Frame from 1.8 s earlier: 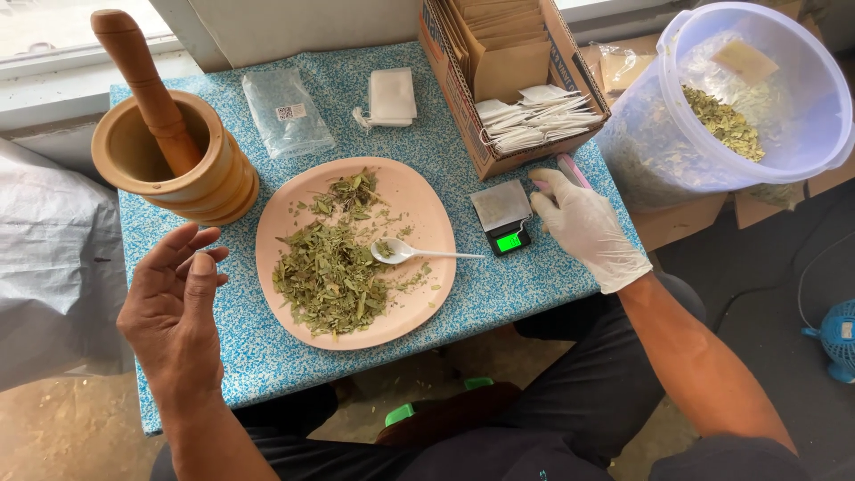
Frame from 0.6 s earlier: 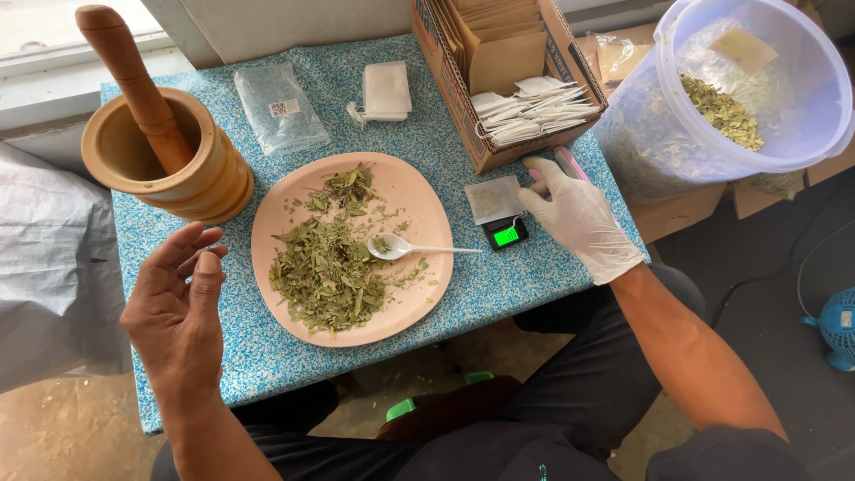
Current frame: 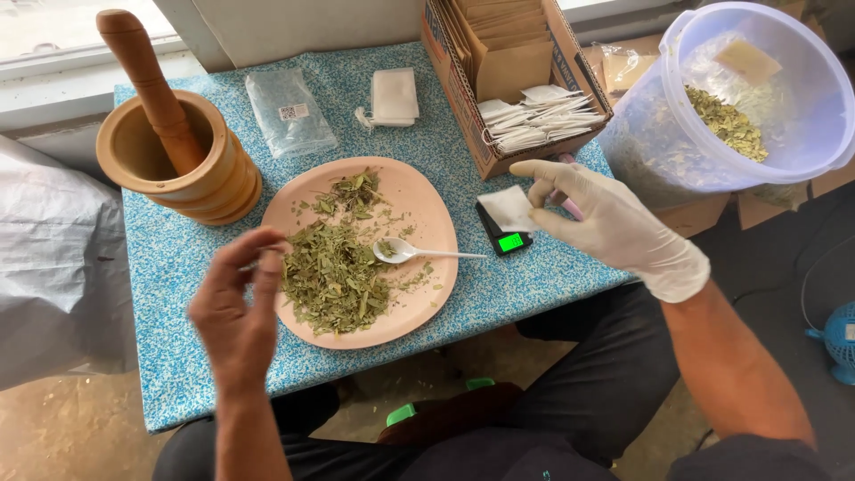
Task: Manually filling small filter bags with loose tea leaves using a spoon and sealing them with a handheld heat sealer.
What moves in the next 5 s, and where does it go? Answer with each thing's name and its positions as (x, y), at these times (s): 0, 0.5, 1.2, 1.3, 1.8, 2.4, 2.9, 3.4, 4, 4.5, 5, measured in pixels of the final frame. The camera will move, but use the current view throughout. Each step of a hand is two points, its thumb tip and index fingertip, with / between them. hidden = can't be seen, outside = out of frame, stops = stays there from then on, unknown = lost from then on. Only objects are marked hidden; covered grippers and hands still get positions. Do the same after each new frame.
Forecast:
filled white filter tea bag: (508, 210) (432, 282) (384, 253) (385, 253) (381, 249) (381, 255) (375, 241) (374, 262) (391, 261) (342, 244) (400, 219)
pink handheld heat sealer: (572, 203) (572, 203) (572, 203) (572, 203) (572, 203) (572, 203) (572, 203) (572, 203) (572, 203) (583, 198) (542, 197)
left hand: (271, 255)/(272, 234) (405, 297)/(436, 266) (353, 263)/(394, 272) (354, 261)/(395, 277) (372, 266)/(372, 251) (352, 259)/(358, 234) (366, 266)/(359, 243) (354, 266)/(394, 269) (382, 272)/(381, 253) (324, 253)/(338, 244) (366, 215)/(392, 213)
right hand: (531, 217)/(511, 168) (458, 261)/(400, 213) (423, 256)/(402, 219) (419, 254)/(398, 223) (416, 235)/(400, 220) (408, 249)/(403, 234) (408, 218)/(393, 198) (394, 255)/(366, 204) (442, 233)/(429, 196) (568, 222)/(598, 203) (548, 223)/(536, 193)

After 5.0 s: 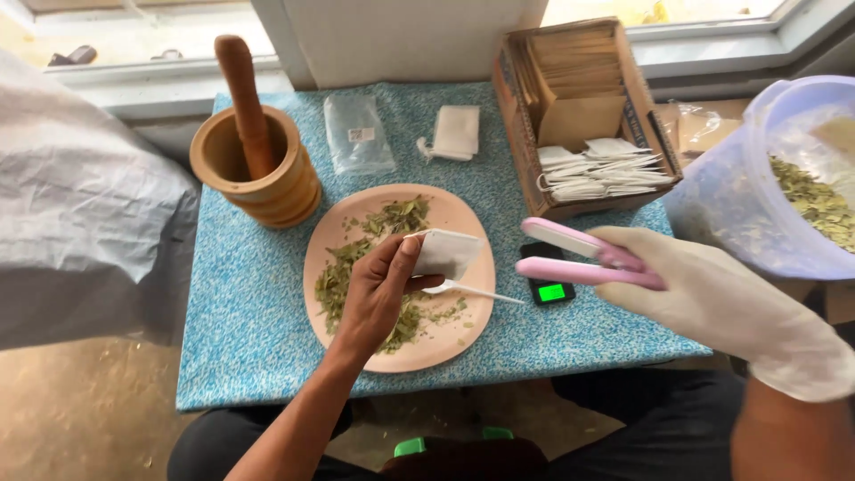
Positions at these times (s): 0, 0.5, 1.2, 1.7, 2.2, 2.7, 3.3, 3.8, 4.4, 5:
filled white filter tea bag: (445, 254) (456, 223) (454, 242) (458, 247) (454, 256) (446, 271) (435, 284) (443, 247) stops
pink handheld heat sealer: (594, 259) (514, 220) (496, 231) (494, 233) (486, 243) (476, 260) (462, 266) (475, 233) stops
left hand: (412, 245)/(437, 246) (420, 215)/(445, 195) (415, 226)/(442, 211) (412, 232)/(439, 213) (403, 229)/(437, 215) (399, 224)/(427, 227) (430, 242)/(436, 238) (435, 245)/(437, 233) (429, 240)/(434, 229) (430, 239)/(435, 232)
right hand: (597, 284)/(588, 251) (519, 244)/(505, 207) (503, 252)/(486, 223) (503, 253)/(487, 223) (498, 262)/(484, 228) (491, 278)/(472, 239) (475, 278)/(449, 265) (485, 251)/(468, 223) stops

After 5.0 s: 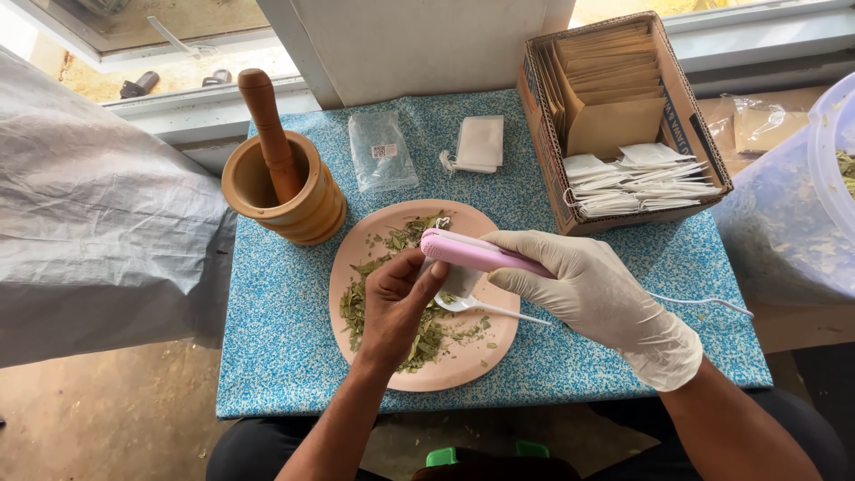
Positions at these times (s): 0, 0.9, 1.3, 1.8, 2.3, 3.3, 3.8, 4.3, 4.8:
left hand: (444, 263)/(450, 256) (446, 271)/(436, 229) (443, 275)/(435, 234) (450, 273)/(454, 258) (454, 277)/(451, 265) (449, 271)/(449, 262) (446, 268)/(448, 262) (446, 271)/(446, 269) (445, 270)/(445, 269)

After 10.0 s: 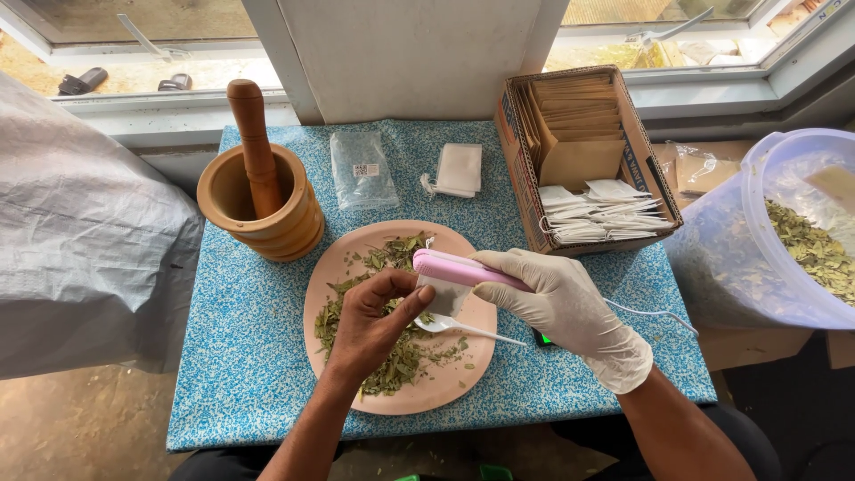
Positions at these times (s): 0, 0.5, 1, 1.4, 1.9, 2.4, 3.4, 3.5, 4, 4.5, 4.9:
filled white filter tea bag: (442, 293) (442, 293) (442, 290) (442, 292) (443, 289) (443, 288) (442, 288) (442, 287) (443, 288) (443, 290) (413, 268)
pink handheld heat sealer: (477, 273) (477, 273) (477, 273) (477, 276) (476, 277) (471, 279) (470, 278) (470, 277) (471, 277) (487, 301) (607, 304)
left hand: (431, 292)/(430, 291) (431, 291)/(432, 290) (429, 290)/(432, 288) (431, 293)/(430, 290) (429, 291)/(431, 287) (427, 289)/(429, 284) (426, 289)/(427, 287) (427, 290)/(428, 288) (429, 292)/(429, 291) (430, 296)/(432, 294) (395, 286)/(398, 279)
right hand: (477, 289)/(472, 256) (478, 286)/(471, 253) (476, 288)/(469, 258) (480, 292)/(470, 265) (479, 285)/(468, 261) (476, 285)/(464, 262) (480, 285)/(465, 270) (482, 286)/(467, 268) (475, 287)/(467, 259) (484, 307)/(482, 267) (600, 314)/(603, 268)

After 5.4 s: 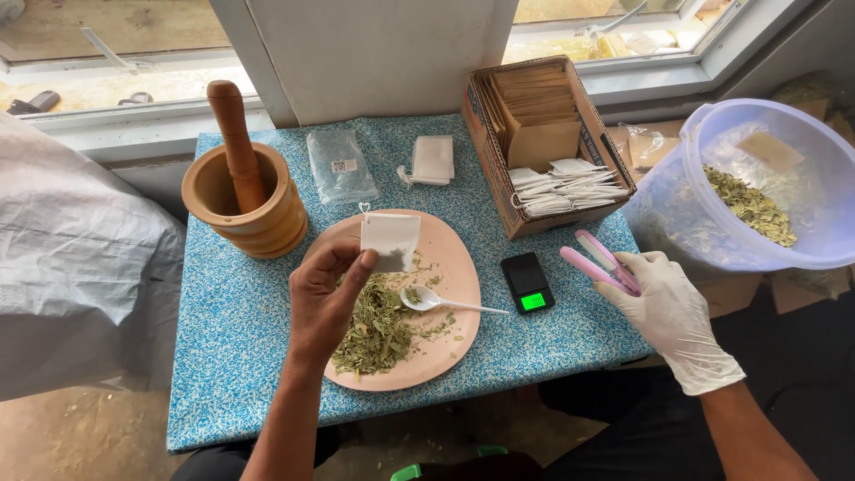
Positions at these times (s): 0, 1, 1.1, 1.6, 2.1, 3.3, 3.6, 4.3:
filled white filter tea bag: (390, 242) (398, 242) (404, 246) (408, 258) (385, 252) (567, 138) (563, 166) (566, 171)
left hand: (373, 260)/(376, 251) (381, 264)/(386, 256) (389, 268)/(392, 261) (401, 277)/(404, 271) (393, 272)/(397, 267) (341, 243)/(354, 237) stops
right hand: (601, 286)/(615, 257) (610, 258)/(620, 240) (614, 247)/(612, 217) (442, 269)/(400, 189) (412, 253)/(387, 191) (588, 134)/(579, 132) (571, 167)/(567, 165) (551, 155)/(564, 170)

